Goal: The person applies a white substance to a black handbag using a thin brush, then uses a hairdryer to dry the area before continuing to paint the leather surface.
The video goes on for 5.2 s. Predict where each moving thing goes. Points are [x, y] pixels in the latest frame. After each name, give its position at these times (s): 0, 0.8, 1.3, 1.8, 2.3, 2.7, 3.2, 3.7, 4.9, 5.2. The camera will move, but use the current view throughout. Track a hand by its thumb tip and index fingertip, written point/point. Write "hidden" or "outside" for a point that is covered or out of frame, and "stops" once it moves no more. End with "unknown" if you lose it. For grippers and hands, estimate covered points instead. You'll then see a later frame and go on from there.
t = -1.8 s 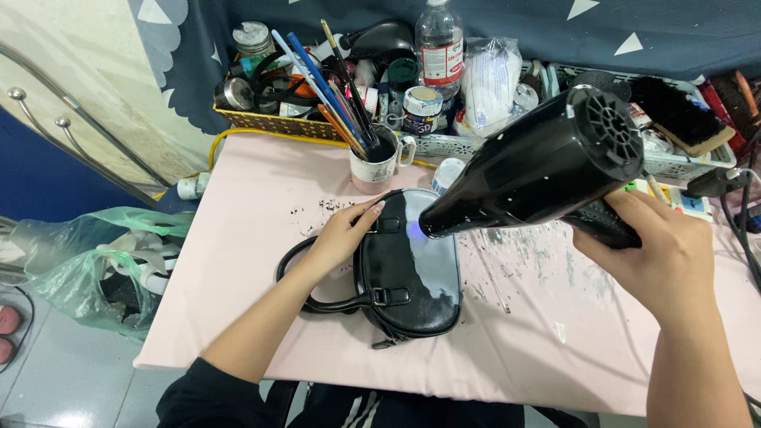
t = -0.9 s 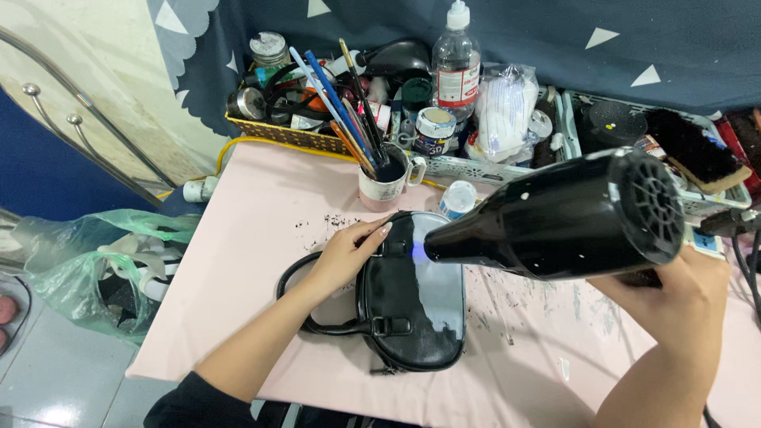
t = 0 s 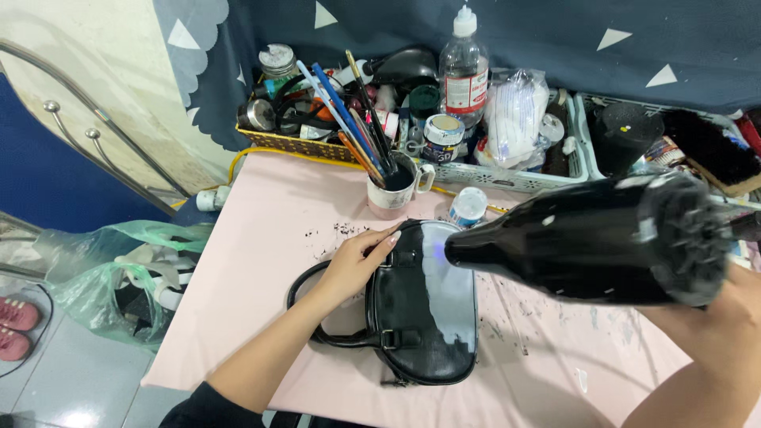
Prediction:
black hair dryer: [601, 241] [616, 228] [635, 225] [650, 244] [634, 233] [605, 243] [619, 257] [654, 250] [611, 236] [611, 234]
right hand: [621, 279]/[651, 249] [612, 265]/[650, 238] [627, 269]/[663, 241] [644, 288]/[676, 259] [641, 287]/[672, 255] [614, 265]/[649, 233] [627, 289]/[657, 256] [645, 296]/[675, 265] [609, 267]/[648, 243] [624, 280]/[666, 248]

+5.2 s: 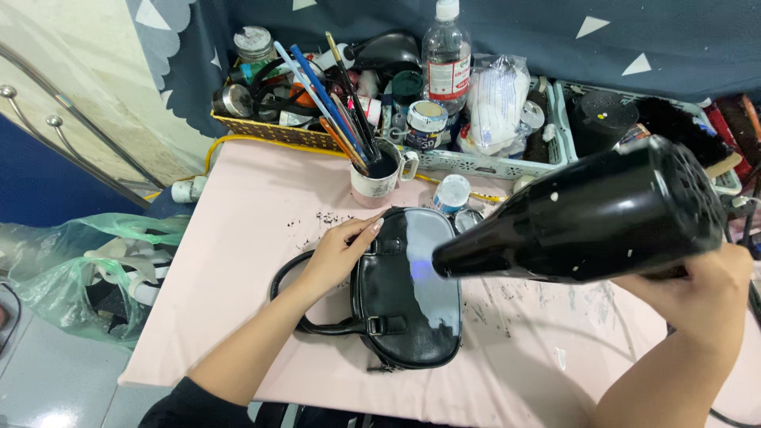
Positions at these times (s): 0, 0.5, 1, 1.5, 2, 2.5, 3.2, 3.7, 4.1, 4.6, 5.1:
black leather handbag: [405, 289] [405, 289] [405, 289] [405, 289] [406, 284] [407, 282] [402, 281] [404, 257] [395, 252] [379, 255] [382, 261]
black hair dryer: [591, 219] [618, 220] [599, 234] [627, 220] [633, 226] [618, 252] [587, 249] stops
thin clear-handled paintbrush: [490, 297] [490, 297] [490, 297] [490, 297] [490, 297] [490, 297] [490, 297] [510, 270] [600, 272] [573, 260] [527, 241]
left hand: [376, 229]/[380, 222] [375, 230]/[379, 221] [375, 230]/[379, 221] [375, 230]/[380, 216] [371, 223]/[374, 213] [383, 235]/[372, 225] [380, 235]/[362, 231] [362, 218]/[357, 221] [329, 257]/[332, 254] [351, 281]/[325, 259] [350, 295]/[329, 274]
right hand: [603, 263]/[643, 231] [622, 263]/[654, 230] [605, 271]/[639, 240] [632, 261]/[662, 229] [625, 293]/[642, 293] [612, 305]/[616, 309] [564, 293]/[583, 278] [500, 291]/[493, 277] [574, 294]/[571, 292] [544, 268]/[540, 259] [501, 252]/[506, 248]

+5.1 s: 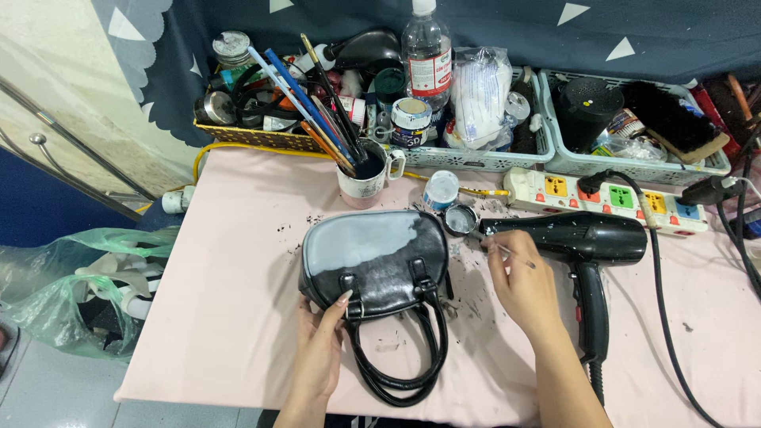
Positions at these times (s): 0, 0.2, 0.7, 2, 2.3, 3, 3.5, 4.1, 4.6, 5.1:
thin clear-handled paintbrush: [505, 250] [515, 242] [517, 236] [509, 241] [502, 249] [470, 287] [472, 282] [454, 292] [455, 294] [464, 289]
right hand: [491, 249]/[496, 245] [511, 237]/[514, 244] [515, 226]/[513, 242] [507, 237]/[505, 242] [506, 240]/[505, 242] [487, 301]/[490, 299] [487, 296]/[491, 298] [466, 305]/[473, 306] [473, 303]/[477, 302] [499, 288]/[502, 299]

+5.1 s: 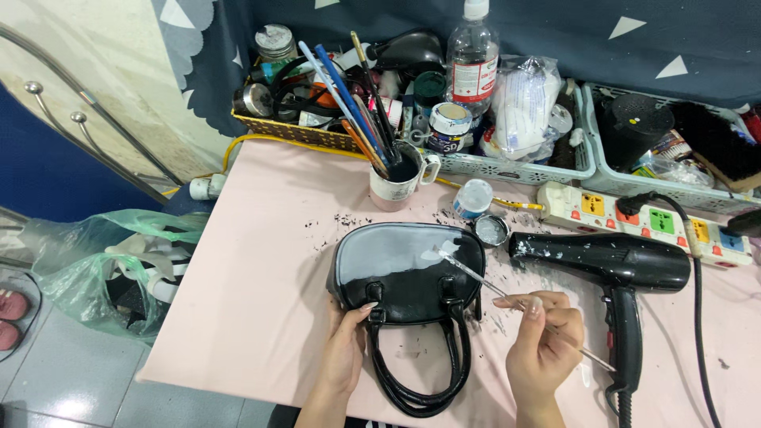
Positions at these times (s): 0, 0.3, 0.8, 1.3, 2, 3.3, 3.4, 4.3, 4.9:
thin clear-handled paintbrush: [523, 309] [497, 292] [491, 291] [460, 286] [467, 303] [492, 299] [507, 302] [517, 299] [487, 287]
right hand: [534, 305]/[535, 316] [505, 287]/[507, 297] [481, 275]/[482, 285] [462, 278]/[464, 287] [463, 280]/[464, 289] [495, 296]/[503, 300] [501, 295]/[510, 300] [508, 289]/[519, 293] [491, 285]/[498, 285]

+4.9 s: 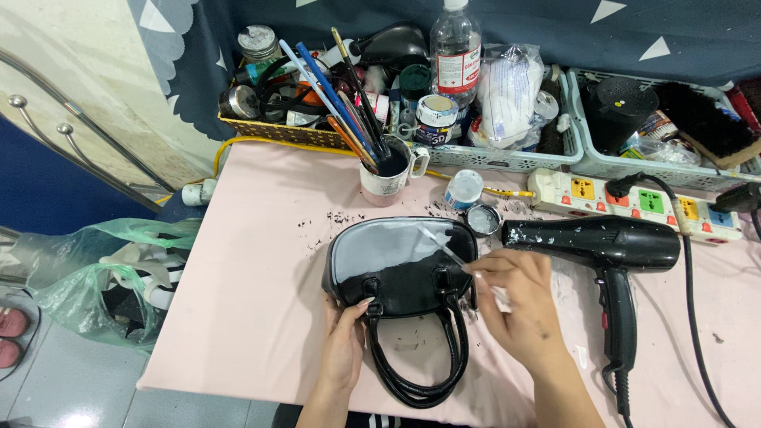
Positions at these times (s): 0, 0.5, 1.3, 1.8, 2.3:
thin clear-handled paintbrush: [479, 278] [604, 257] [534, 241] [499, 283] [507, 285]
right hand: [483, 276]/[490, 275] [602, 242]/[605, 259] [533, 233]/[537, 237] [498, 272]/[509, 278] [499, 268]/[509, 276]

